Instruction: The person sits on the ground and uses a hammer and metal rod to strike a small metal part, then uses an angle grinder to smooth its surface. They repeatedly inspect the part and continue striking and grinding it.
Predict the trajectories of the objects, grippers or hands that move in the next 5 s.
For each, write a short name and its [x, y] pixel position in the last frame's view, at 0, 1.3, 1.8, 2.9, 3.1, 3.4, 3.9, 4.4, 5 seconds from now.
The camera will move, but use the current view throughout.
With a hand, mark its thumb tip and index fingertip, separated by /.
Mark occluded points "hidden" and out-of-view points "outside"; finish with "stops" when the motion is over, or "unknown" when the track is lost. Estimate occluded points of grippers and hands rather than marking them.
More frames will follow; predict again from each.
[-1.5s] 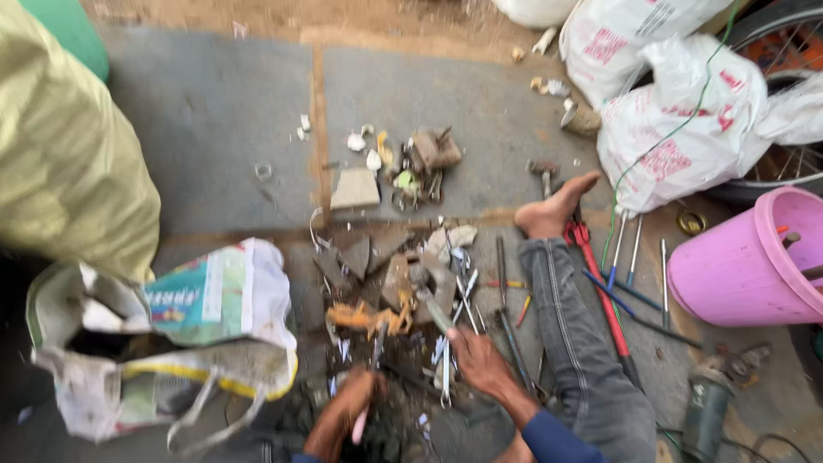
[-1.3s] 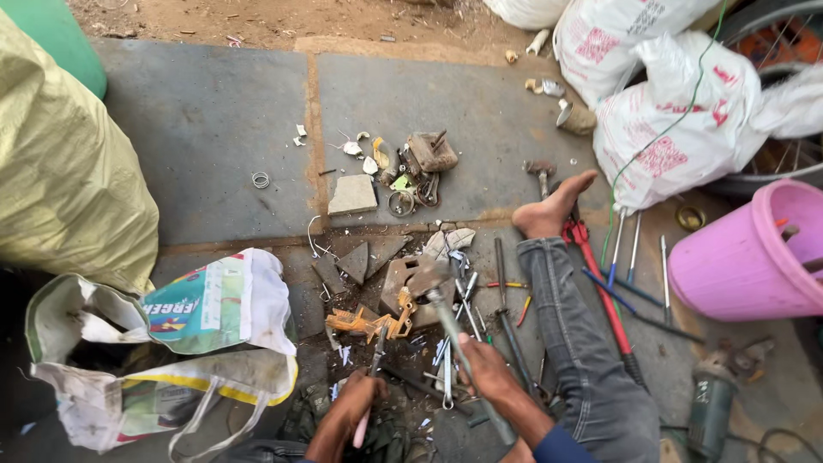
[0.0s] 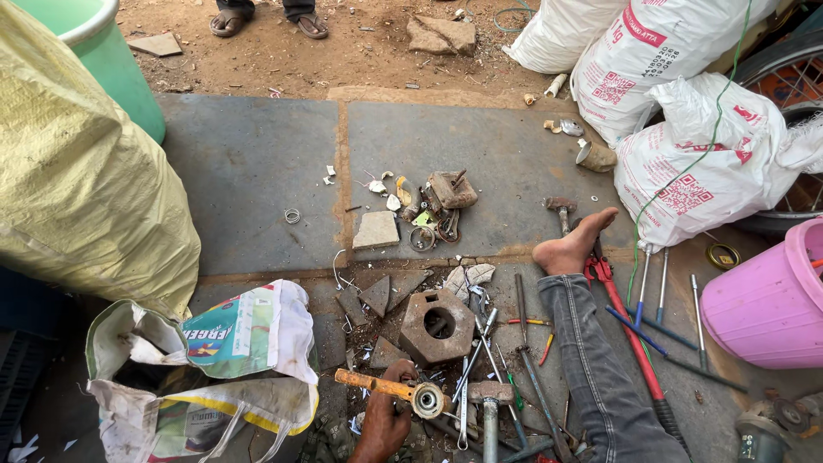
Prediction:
hammer with metal handle: [490, 418] [490, 395] [486, 414] [490, 418] [492, 419] [493, 419] [485, 429] stops
red and pink handled pliers: hidden hidden [400, 381] [405, 398] [406, 398] stops
orange metal part: [392, 388] [399, 348] [396, 352] [402, 349] [405, 349] [408, 354] stops
thick metal rod (chisel): [540, 396] [540, 396] [540, 396] [540, 396] [540, 396] [540, 396] [545, 378] [534, 318] [432, 316]
left hand: [408, 399]/[409, 369] [424, 357]/[419, 340] [416, 395]/[418, 400] [420, 411]/[417, 407] [422, 414]/[413, 410] [420, 415]/[415, 417] [416, 413]/[410, 410] [422, 414]/[409, 397] [421, 416]/[416, 409]
right hand: [551, 233]/[618, 204] [553, 232]/[619, 203] [551, 227]/[619, 202] [551, 226]/[622, 197] [555, 225]/[623, 195] [558, 228]/[616, 199] [544, 398]/[553, 384] [514, 349]/[524, 326] [443, 326]/[441, 319]

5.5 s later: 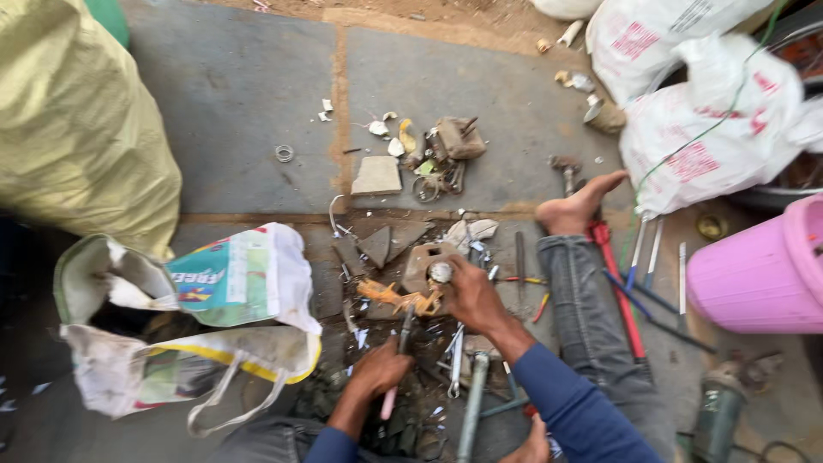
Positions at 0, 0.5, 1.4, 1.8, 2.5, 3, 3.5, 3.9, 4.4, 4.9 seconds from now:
hammer with metal handle: [477, 381] [477, 381] [477, 381] [477, 381] [477, 381] [477, 381] [477, 381] [476, 376] [542, 365] [555, 345]
red and pink handled pliers: [401, 350] [405, 352] [412, 366] [418, 366] [405, 381] stops
orange metal part: [401, 298] [408, 302] [417, 322] [422, 324] [432, 334] stops
thick metal rod (chisel): [440, 274] [460, 276] [468, 294] [471, 310] [469, 309] [461, 299] [452, 303] [467, 322] [487, 322] [495, 276]
left hand: [411, 360]/[396, 343] [406, 367]/[396, 349] [412, 386]/[402, 367] [415, 387]/[404, 365] [477, 344]/[445, 274] [471, 284]/[469, 288] [457, 281]/[444, 303] [474, 298]/[462, 314] [491, 302]/[479, 311] [513, 272]/[498, 268]
right hand: [442, 288]/[443, 274] [449, 289]/[449, 280] [456, 304]/[456, 292] [460, 311]/[458, 299] [469, 315]/[454, 294] [472, 326]/[474, 311] [451, 403]/[465, 391] [440, 393]/[445, 396] [510, 410]/[512, 408] [563, 383]/[552, 375]

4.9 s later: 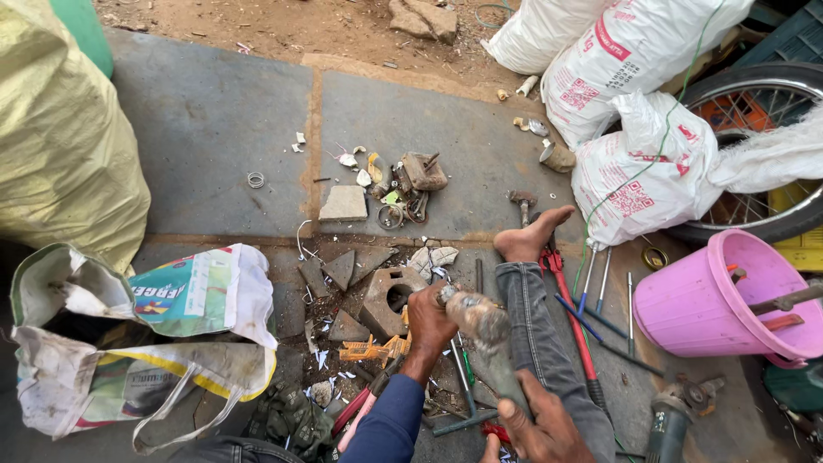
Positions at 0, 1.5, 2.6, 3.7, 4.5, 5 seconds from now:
hammer with metal handle: [495, 360] [493, 360] [433, 318] stops
orange metal part: [379, 347] [379, 347] [379, 347] [377, 326] [387, 333] [417, 304]
thick metal rod (chisel): [445, 298] [396, 358] [323, 335] [315, 330] stops
left hand: [468, 297]/[454, 293] [411, 338]/[409, 342] [349, 329]/[340, 346] [342, 323]/[332, 341] [345, 324]/[337, 339] [340, 314]/[332, 317]
right hand: [508, 400]/[501, 395] [526, 403]/[507, 420] [416, 437]/[431, 412] [392, 358]/[387, 350] [353, 368]/[363, 362] [428, 288]/[442, 288]

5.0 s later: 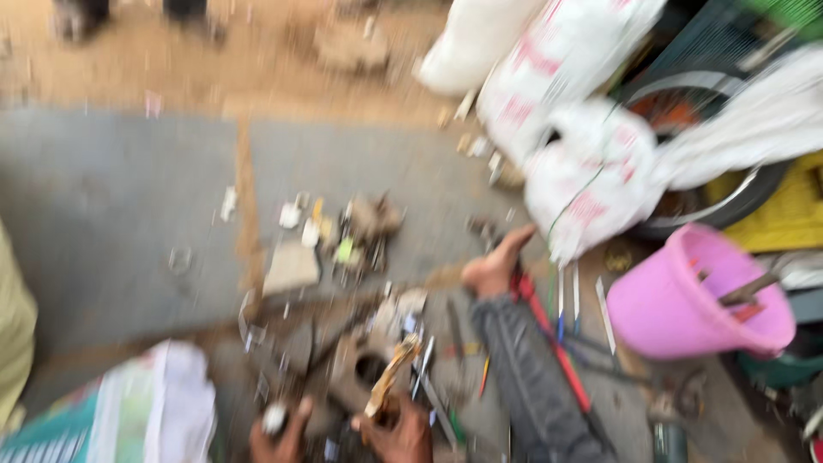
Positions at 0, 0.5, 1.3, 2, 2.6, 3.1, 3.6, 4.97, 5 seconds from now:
hammer with metal handle: [409, 458] [409, 458] [409, 458] [409, 458] [409, 458] [409, 458] outside outside outside
orange metal part: [390, 376] [356, 355] [370, 380] [371, 386] [359, 376] [363, 397] [370, 401] stops
thick metal rod (chisel): [275, 419] [277, 418] [280, 415] [282, 416] [265, 419] [255, 428] [255, 420] [307, 351] [307, 351]
left hand: [304, 395]/[296, 400] [302, 385]/[299, 398] [308, 402]/[303, 423] [310, 403]/[306, 422] [296, 405]/[292, 427] [288, 413]/[285, 431] [296, 398]/[284, 421] [338, 336]/[332, 358] [337, 337]/[332, 358]
right hand: [400, 343]/[415, 338] [454, 253]/[482, 246] [329, 377]/[361, 308] [328, 389]/[355, 322] [386, 417]/[381, 389] [404, 421]/[389, 393] outside outside outside

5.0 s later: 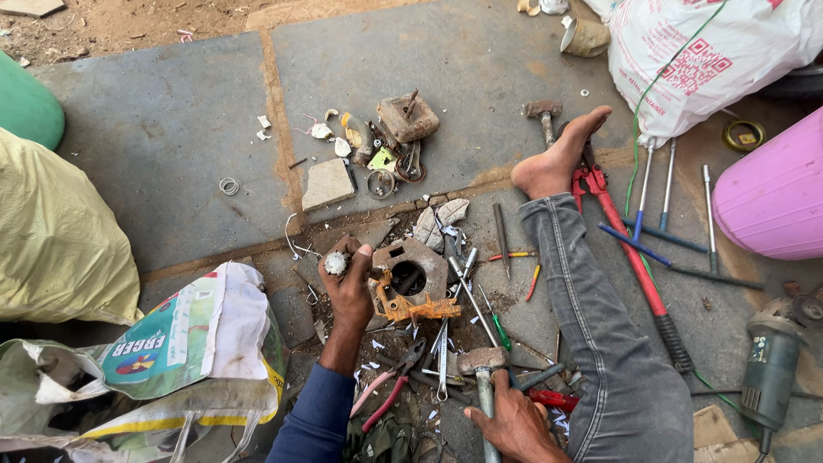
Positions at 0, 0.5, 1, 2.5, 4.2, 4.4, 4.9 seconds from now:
hammer with metal handle: [485, 391] [487, 394] [501, 412] [508, 369] [486, 391] [481, 388] [483, 384]
thick metal rod (chisel): [338, 262] [368, 266] [378, 247] [391, 216] [366, 219] [372, 218] [401, 218]
left hand: [366, 248]/[364, 267] [392, 254]/[392, 275] [406, 237]/[399, 257] [421, 219]/[399, 234] [394, 210]/[392, 232] [398, 210]/[393, 233] [422, 212]/[413, 235]
right hand: [472, 414]/[497, 387] [471, 410]/[499, 384] [519, 182]/[579, 161] [545, 143]/[620, 97] [472, 343]/[500, 317] [462, 410]/[485, 397] [475, 391]/[477, 397]

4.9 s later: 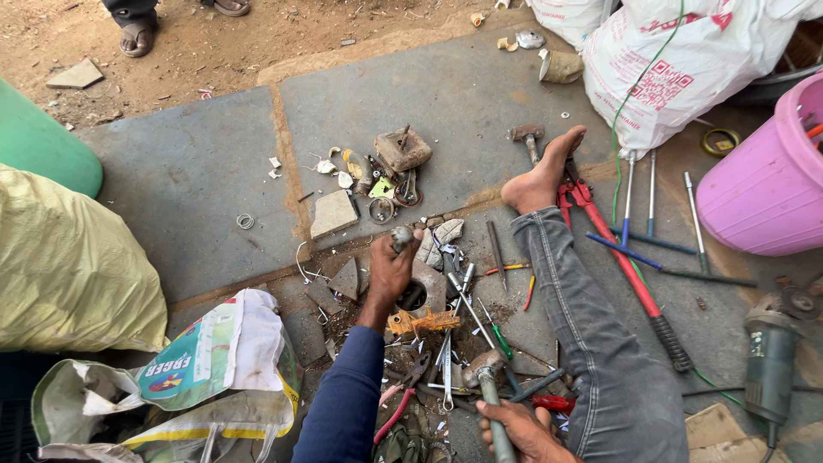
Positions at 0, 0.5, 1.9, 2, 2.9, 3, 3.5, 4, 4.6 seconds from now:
hammer with metal handle: [490, 396] [508, 296] [503, 143] outside [427, 237] [466, 253] [471, 402] stops
thick metal rod (chisel): [400, 239] [383, 232] [395, 233] [398, 232] [387, 229] [379, 234] [327, 263] [336, 285] [348, 269]
left hand: [418, 233]/[412, 254] [410, 232]/[404, 252] [408, 235]/[407, 244] [410, 237]/[409, 248] [405, 236]/[405, 238] [399, 235]/[396, 242] [354, 248]/[356, 266] [356, 270]/[361, 281] [372, 260]/[375, 268]
right hand: [484, 404]/[487, 412] [513, 326]/[493, 302] [561, 161]/[554, 180] [638, 118]/[597, 116] [464, 257]/[464, 249] [489, 274]/[489, 285] [506, 154]/[569, 110] [510, 159]/[571, 118] [515, 159]/[575, 118]

